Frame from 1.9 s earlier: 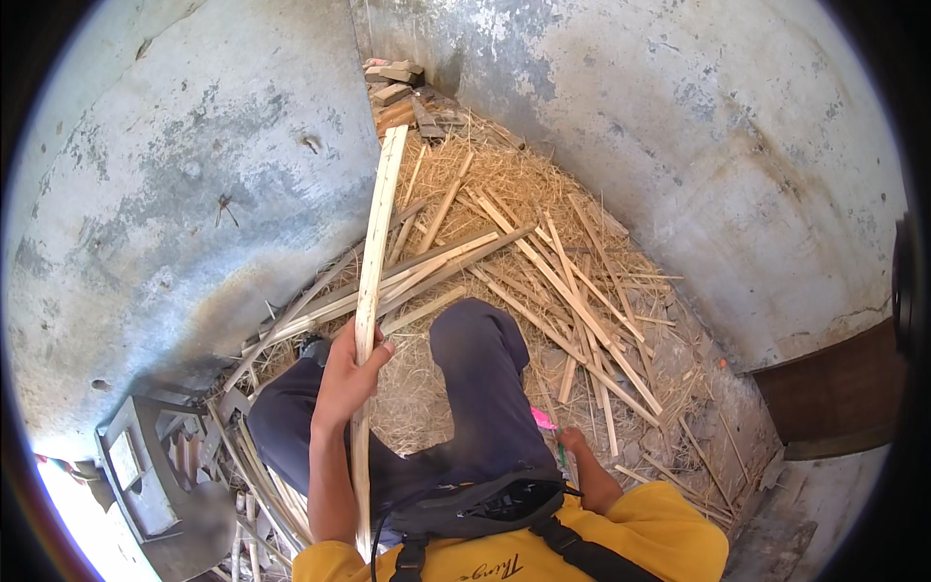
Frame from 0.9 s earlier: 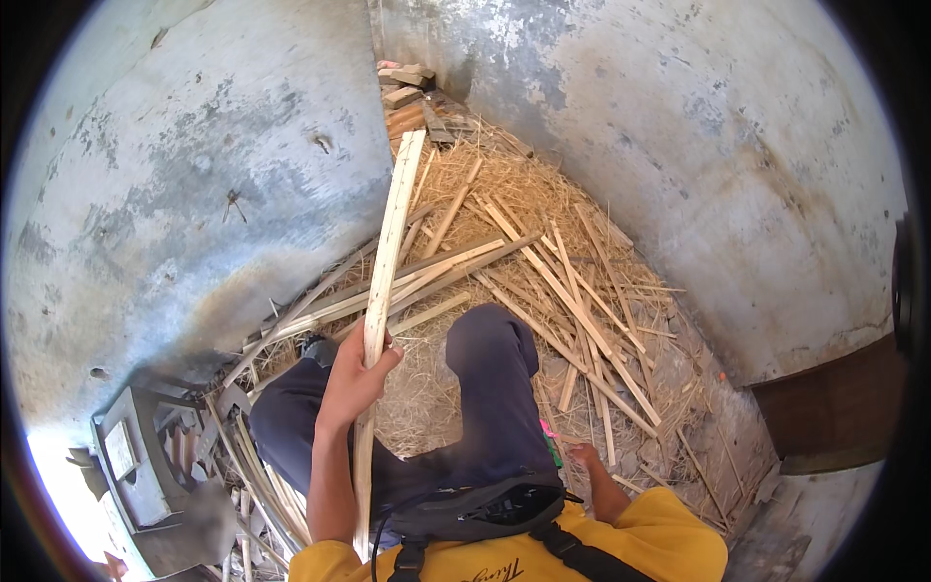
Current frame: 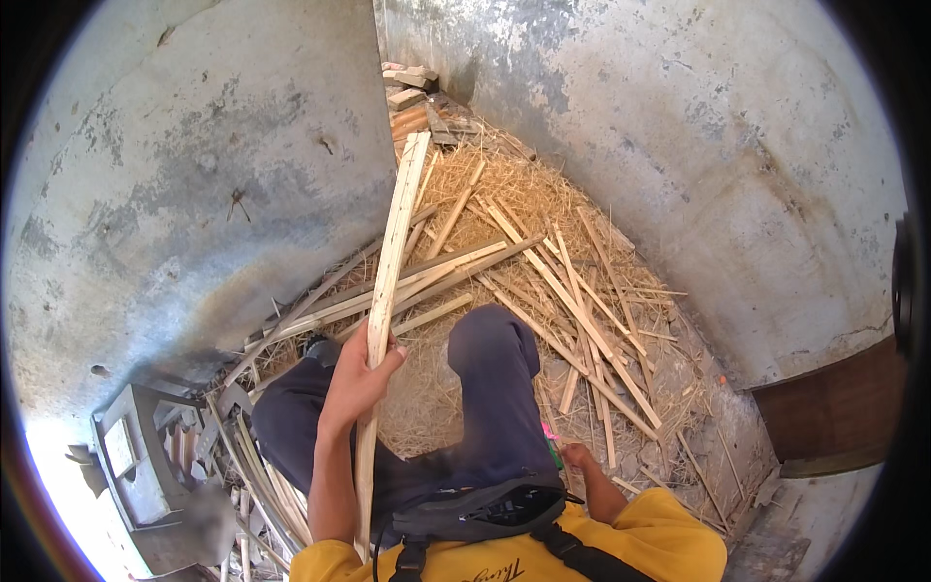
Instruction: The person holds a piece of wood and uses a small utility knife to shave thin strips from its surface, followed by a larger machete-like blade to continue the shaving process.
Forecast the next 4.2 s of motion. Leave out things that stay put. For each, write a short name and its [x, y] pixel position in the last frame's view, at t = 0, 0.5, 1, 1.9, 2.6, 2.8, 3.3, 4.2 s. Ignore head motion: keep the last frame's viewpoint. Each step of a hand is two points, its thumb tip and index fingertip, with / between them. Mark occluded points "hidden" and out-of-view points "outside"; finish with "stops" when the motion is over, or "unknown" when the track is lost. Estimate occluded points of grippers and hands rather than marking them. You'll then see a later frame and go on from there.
green utility knife: [556, 454] hidden hidden [555, 427] [576, 250] [440, 285] [416, 326] [419, 313]
left hand: [407, 349]/[392, 340] [406, 350]/[392, 341] [406, 351]/[393, 340] [408, 349]/[393, 341] [409, 341]/[395, 318] [412, 340]/[395, 317] [426, 355]/[395, 319] [423, 360]/[404, 315]
right hand: [557, 451]/[559, 453] [533, 448]/[542, 448] [528, 449]/[540, 450] [558, 426]/[558, 426] [578, 241]/[563, 231] [462, 290]/[459, 269] [434, 337]/[428, 315] [435, 330]/[429, 302]

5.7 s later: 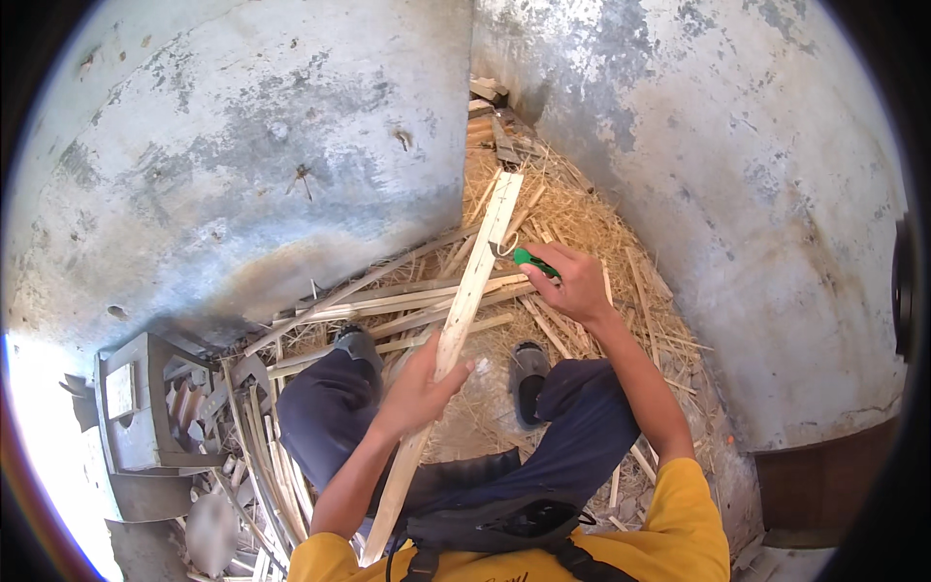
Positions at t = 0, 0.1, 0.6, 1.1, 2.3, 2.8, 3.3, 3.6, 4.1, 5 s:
long flat bamboo strip: [447, 354] [447, 355] [452, 364] [442, 354] [443, 356] [440, 358] [439, 359] [441, 365] [446, 372] [437, 355]
green utility knife: [525, 258] [524, 255] [626, 190] [536, 260] [477, 335] [471, 330] [473, 327] [498, 287] [542, 235] [601, 232]
left hand: [471, 365]/[461, 336] [470, 365]/[460, 336] [474, 382]/[463, 354] [471, 364]/[455, 341] [482, 376]/[451, 378] [470, 369]/[443, 376] [467, 368]/[440, 373] [467, 376]/[440, 378] [470, 379]/[444, 382] [450, 344]/[454, 355]
right hand: [525, 268]/[526, 250] [525, 265]/[526, 247] [623, 193]/[619, 191] [535, 268]/[536, 256] [474, 349]/[475, 326] [469, 345]/[474, 325] [469, 342]/[477, 321] [489, 307]/[498, 290] [534, 247]/[541, 239] [600, 240]/[600, 228]

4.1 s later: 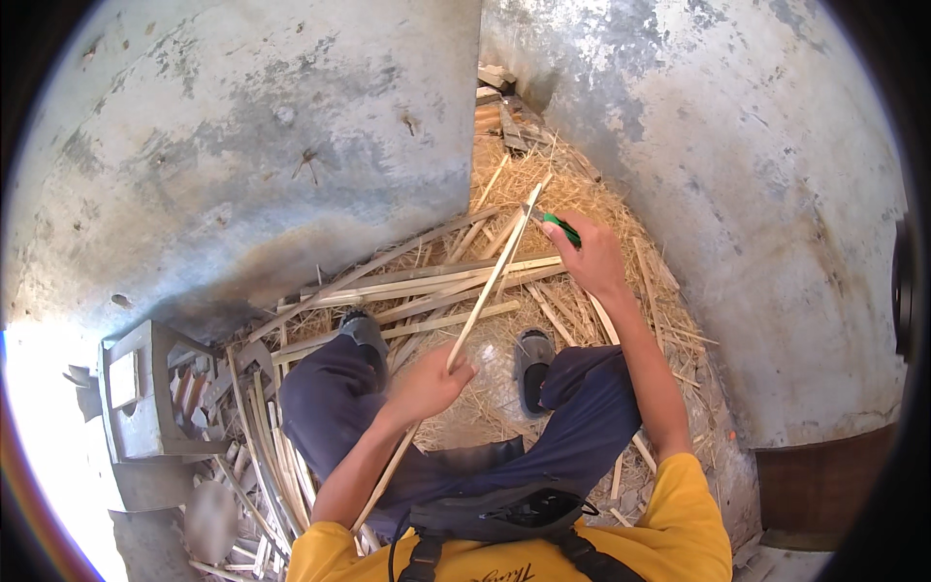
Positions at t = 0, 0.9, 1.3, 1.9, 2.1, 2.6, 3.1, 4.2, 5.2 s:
long flat bamboo strip: [452, 358] [444, 340] [442, 340] [440, 340] [439, 338] [442, 344] [463, 361] [463, 341] [443, 330]
green utility knife: [551, 221] [611, 220] [529, 270] [483, 315] [481, 314] [504, 274] [614, 193] [645, 343] [496, 304]
left hand: [476, 365]/[451, 367] [458, 329]/[461, 340] [465, 331]/[460, 331] [467, 337]/[450, 322] [464, 339]/[449, 319] [462, 345]/[447, 325] [473, 371]/[463, 342] [477, 347]/[468, 322] [449, 335]/[461, 340]
right hand: [543, 233]/[551, 225] [609, 229]/[609, 216] [524, 281]/[524, 265] [483, 330]/[484, 311] [481, 328]/[484, 308] [502, 285]/[506, 267] [608, 190]/[610, 192] [627, 344]/[622, 354] [490, 317]/[493, 300]

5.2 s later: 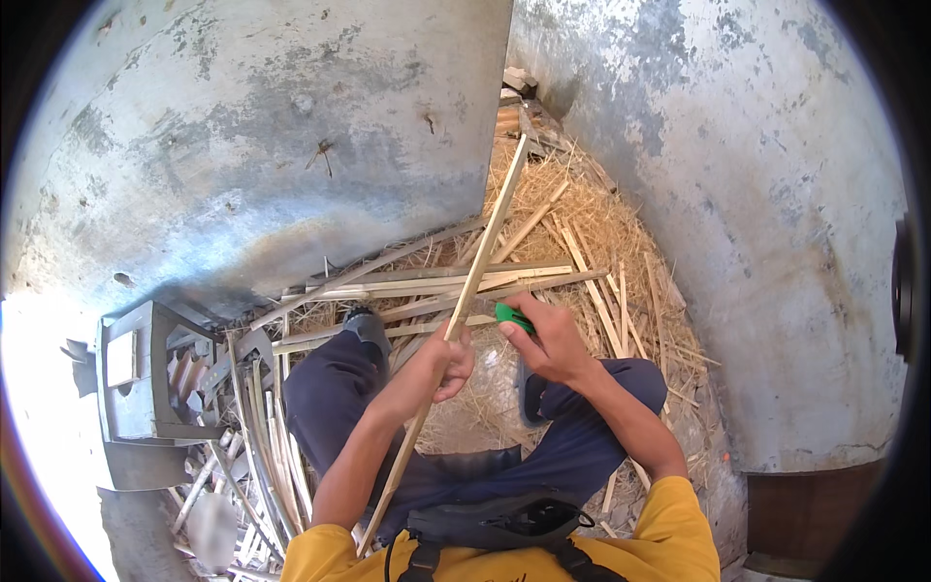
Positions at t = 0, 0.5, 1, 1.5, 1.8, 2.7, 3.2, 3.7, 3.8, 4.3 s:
long flat bamboo strip: [451, 338] [479, 344] [472, 355] [477, 351] [477, 353] [489, 356] [497, 370] [539, 419] [535, 416] [569, 408]
green utility knife: [508, 314] [554, 279] [546, 282] [556, 274] [561, 265] hidden hidden hidden hidden hidden
left hand: [457, 343]/[469, 348] [470, 347]/[490, 368] [468, 316]/[487, 351] [467, 320]/[499, 355] [472, 326]/[496, 359] [499, 363]/[506, 367] [512, 362]/[514, 367] [502, 415]/[494, 387] [372, 380]/[366, 365] [292, 535]/[280, 537]
right hand: [501, 328]/[504, 310] [518, 290]/[511, 285] [508, 291]/[504, 289] [514, 282]/[514, 281] [537, 269]/[534, 261] [578, 501]/[589, 497] [609, 479]/[609, 478] [608, 345]/[572, 330] [602, 340]/[576, 338] [698, 311]/[688, 309]

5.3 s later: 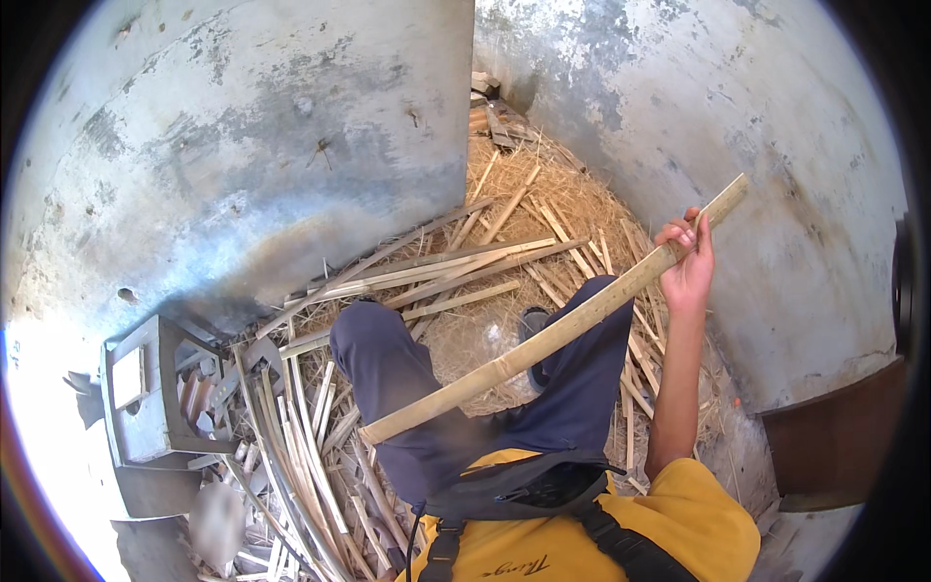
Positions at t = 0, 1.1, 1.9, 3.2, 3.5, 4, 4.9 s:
long flat bamboo strip: [567, 329] [564, 340] [552, 346] [620, 282] [620, 282] [620, 282] [489, 243]
machete with wooden handle: hidden hidden hidden [508, 222] [557, 312] [692, 318] [544, 217]
left hand: [377, 525]/[363, 530] [367, 530]/[353, 534] [375, 526]/[363, 526] [530, 234]/[519, 215] [589, 307]/[578, 293] [432, 318]/[410, 284] [416, 259]/[409, 262]
right hand: [706, 219]/[696, 214] [709, 223]/[699, 220] [697, 223]/[687, 222] [647, 281]/[660, 255] [621, 278]/[616, 244] [686, 334]/[690, 328] [517, 268]/[527, 272]

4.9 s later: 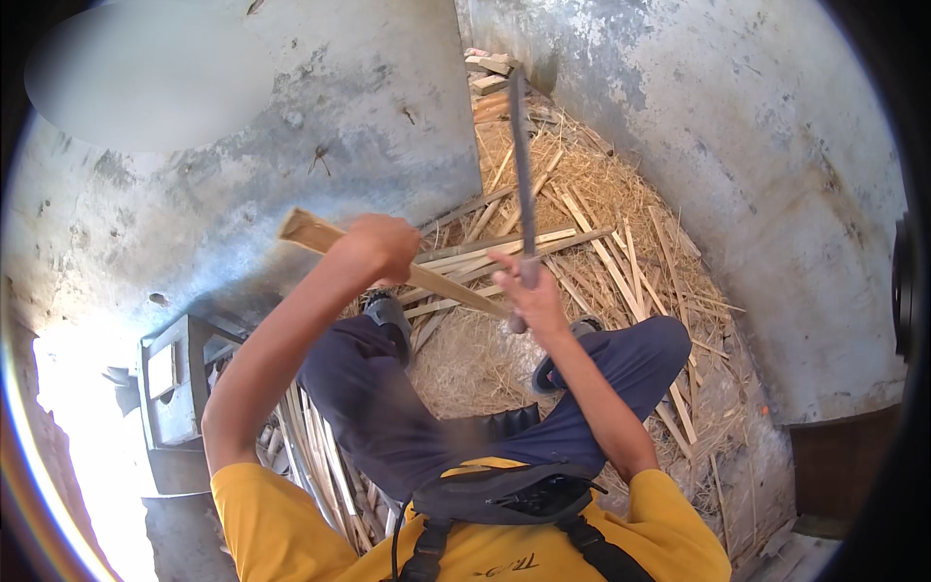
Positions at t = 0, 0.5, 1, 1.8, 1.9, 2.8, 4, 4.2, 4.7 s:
long flat bamboo strip: [412, 274] [447, 259] [442, 251] [361, 202] [361, 206] [404, 176] [377, 220] [368, 232] [360, 238]
machete with wooden handle: [527, 218] [523, 240] [534, 216] [671, 163] [658, 164] [575, 230] [494, 309] [476, 298] [477, 302]
left hand: [385, 273]/[379, 276] [436, 234]/[430, 190] [437, 222]/[454, 233] [511, 219]/[479, 194] [508, 231]/[477, 204] [227, 163]/[316, 95] [386, 213]/[399, 234] [379, 224]/[392, 244] [373, 236]/[389, 255]
right hand: [496, 275]/[510, 278] [481, 277]/[493, 281] [500, 271]/[513, 277] [626, 206]/[628, 217] [614, 209]/[616, 220] [544, 261]/[554, 267] [487, 324]/[495, 334] [476, 317]/[484, 325] [480, 323]/[488, 332]

